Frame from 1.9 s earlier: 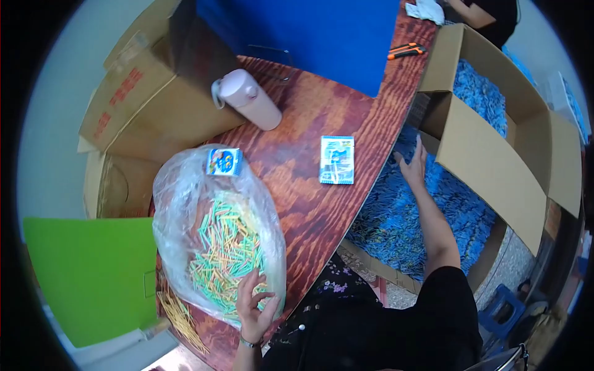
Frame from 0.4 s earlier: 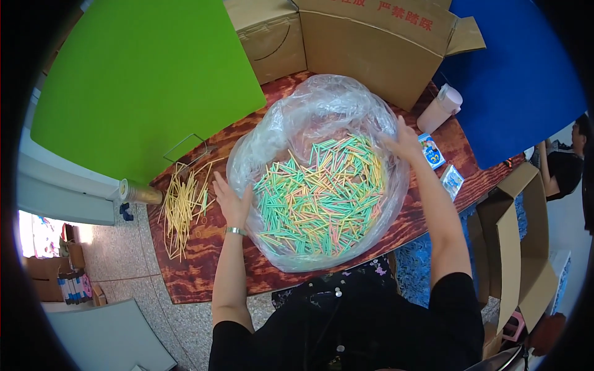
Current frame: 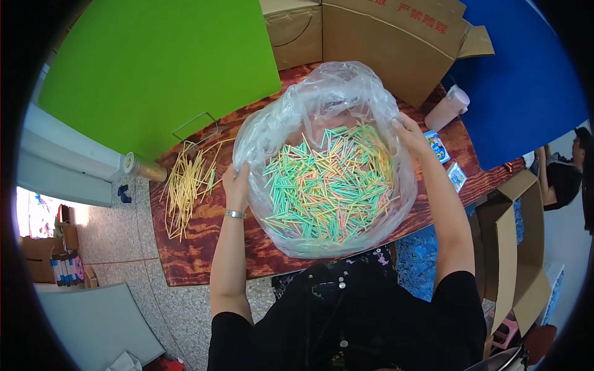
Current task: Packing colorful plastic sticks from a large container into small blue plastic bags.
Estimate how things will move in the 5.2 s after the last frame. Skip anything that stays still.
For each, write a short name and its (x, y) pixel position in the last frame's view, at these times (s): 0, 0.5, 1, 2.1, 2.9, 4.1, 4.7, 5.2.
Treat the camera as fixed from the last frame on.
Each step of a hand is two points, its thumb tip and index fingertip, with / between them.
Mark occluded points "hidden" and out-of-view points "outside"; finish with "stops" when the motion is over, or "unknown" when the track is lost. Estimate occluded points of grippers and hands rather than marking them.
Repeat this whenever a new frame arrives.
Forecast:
large clear plastic bag of colorful sticks: (325, 162) (321, 166) (321, 175) (319, 167) (368, 163) (336, 165) stops
stack of blue cartoon-printed bags: (436, 147) (436, 147) (436, 147) (436, 147) hidden (406, 154) (305, 219) (273, 236)
left hand: (249, 164)/(247, 160) (246, 165)/(248, 161) (263, 223)/(261, 218) (295, 206)/(289, 193) (312, 210)/(301, 185) (368, 191)/(364, 167) (315, 221)/(315, 203) (278, 244)/(287, 220)
right hand: (393, 122)/(386, 117) (378, 118)/(369, 108) (399, 148)/(405, 120) (391, 182)/(391, 158) (444, 190)/(445, 168) (404, 170)/(421, 141) (323, 194)/(322, 192) (249, 159)/(238, 144)

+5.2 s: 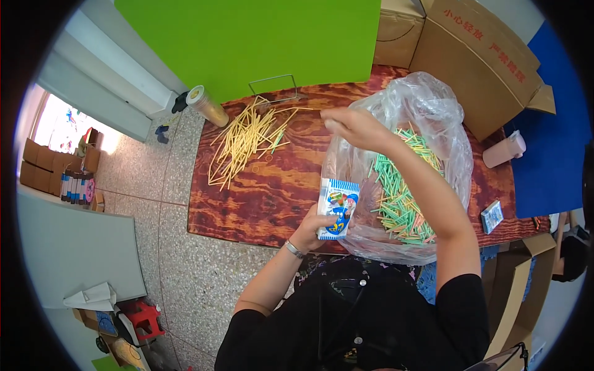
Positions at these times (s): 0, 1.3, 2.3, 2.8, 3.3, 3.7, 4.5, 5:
stack of blue cartoon-printed bags: (337, 210) (349, 178) (355, 183) (348, 192) (345, 195) (347, 195) stops
stack of pale blue and white bags: (492, 217) (492, 217) (492, 217) (492, 217) (492, 217) (492, 217) (497, 217) (431, 142)
left hand: (338, 219)/(348, 200) (350, 181)/(341, 163) (350, 188)/(341, 174) (343, 197)/(338, 183) (340, 200)/(328, 187) (344, 204)/(340, 187) (345, 199)/(337, 174) (356, 211)/(343, 176)
right hand: (333, 129)/(325, 113) (359, 219)/(365, 189) (374, 178)/(380, 156) (368, 146)/(361, 140) (364, 137)/(358, 131) (359, 186)/(364, 178) (483, 189)/(498, 178) (431, 163)/(439, 137)

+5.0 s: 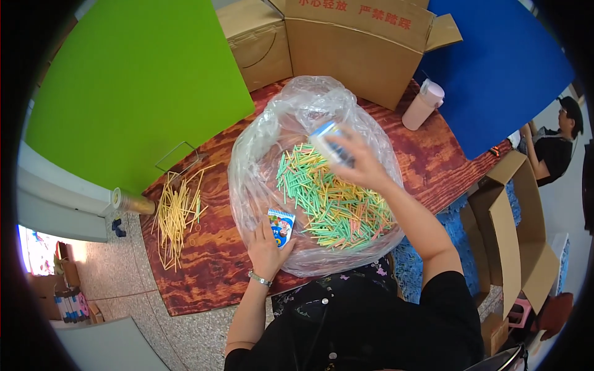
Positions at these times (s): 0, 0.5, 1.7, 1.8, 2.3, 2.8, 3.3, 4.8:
stack of pale blue and white bags: (331, 145) (367, 131) stops
left hand: (293, 240)/(265, 215) (291, 237)/(264, 215) (288, 237)/(287, 237) (291, 237)/(290, 239) (296, 234)/(288, 236) (296, 232)/(289, 233) (295, 229)/(290, 232) (292, 219)/(294, 212)
right hand: (342, 164)/(338, 135) (341, 149)/(339, 134) (292, 228)/(289, 219) (297, 229)/(294, 221) (313, 186)/(307, 180) (322, 161)/(322, 159) (328, 158)/(329, 154) (347, 155)/(351, 149)

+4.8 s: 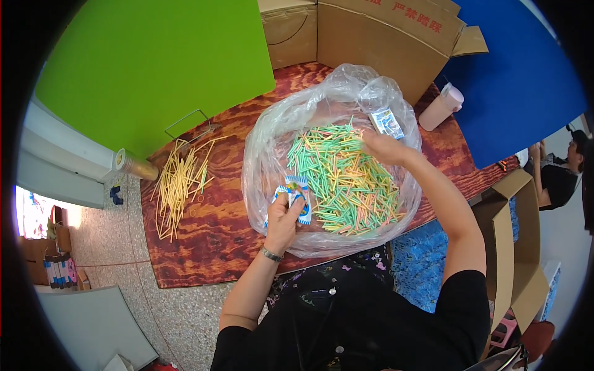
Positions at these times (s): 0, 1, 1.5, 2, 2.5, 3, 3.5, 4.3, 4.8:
small blue printed bag: (299, 199) (299, 210) (302, 212) (299, 205) (297, 204) (302, 205) (296, 197) (297, 196) (282, 173)
bunch of yellow sticks: hidden (376, 132) (381, 146) (391, 161) (395, 160) (374, 165) (333, 177) (292, 182) hidden
left hand: (301, 199)/(304, 193) (299, 211)/(302, 202) (304, 212)/(307, 209) (308, 208)/(304, 199) (305, 209)/(293, 205) (303, 209)/(301, 201) (301, 200)/(290, 198) (299, 197)/(294, 182) (280, 180)/(277, 173)
right hand: (363, 144)/(367, 139) (379, 140)/(376, 144) (389, 164)/(391, 163) (400, 166)/(401, 160) (401, 160)/(403, 161) (388, 161)/(391, 161) (340, 184)/(344, 171) (314, 194)/(307, 173) (292, 170)/(275, 142)

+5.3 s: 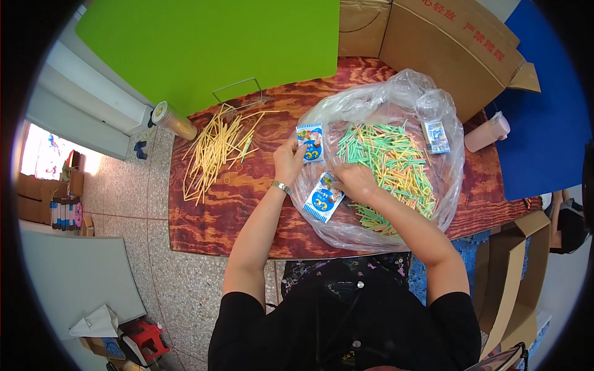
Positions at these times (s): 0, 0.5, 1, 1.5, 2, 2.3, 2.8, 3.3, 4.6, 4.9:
small blue printed bag: hidden (337, 192) (347, 197) (345, 199) (346, 185) (344, 180) (338, 179) (342, 179) (328, 151) (311, 145)
bunch of green sticks: hidden hidden hidden hidden (381, 155) (372, 171) (362, 168) (360, 173) hidden hidden
left hand: (304, 147)/(300, 144) (334, 197)/(332, 194) (344, 210)/(332, 211) (342, 210)/(333, 212) (344, 194)/(335, 193) (347, 188)/(334, 188) (344, 186)/(333, 179) (340, 187)/(332, 187) (321, 159)/(320, 155) (301, 146)/(300, 145)
right hand: (336, 189)/(339, 174) (351, 185)/(349, 176) (366, 155)/(358, 150) (359, 157)/(359, 156) (387, 161)/(391, 157) (387, 180)/(390, 170) (380, 176)/(389, 168) (387, 181)/(388, 174) (343, 154)/(332, 126) (332, 183)/(337, 168)

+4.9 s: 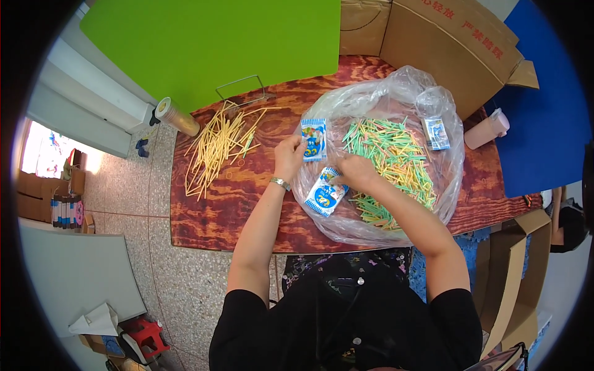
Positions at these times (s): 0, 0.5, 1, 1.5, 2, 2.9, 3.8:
bunch of green and yellow sticks: hidden hidden hidden hidden (379, 140) (407, 133) (416, 159)
left hand: (304, 142)/(302, 141) (335, 193)/(329, 187) (346, 200)/(332, 200) (343, 197)/(331, 197) (342, 193)/(339, 187) stops
right hand: (334, 179)/(339, 164) (352, 188)/(349, 179) (366, 170)/(361, 163) (362, 158)/(362, 156) (385, 150)/(382, 147) (408, 149)/(409, 143) (420, 167)/(420, 166)

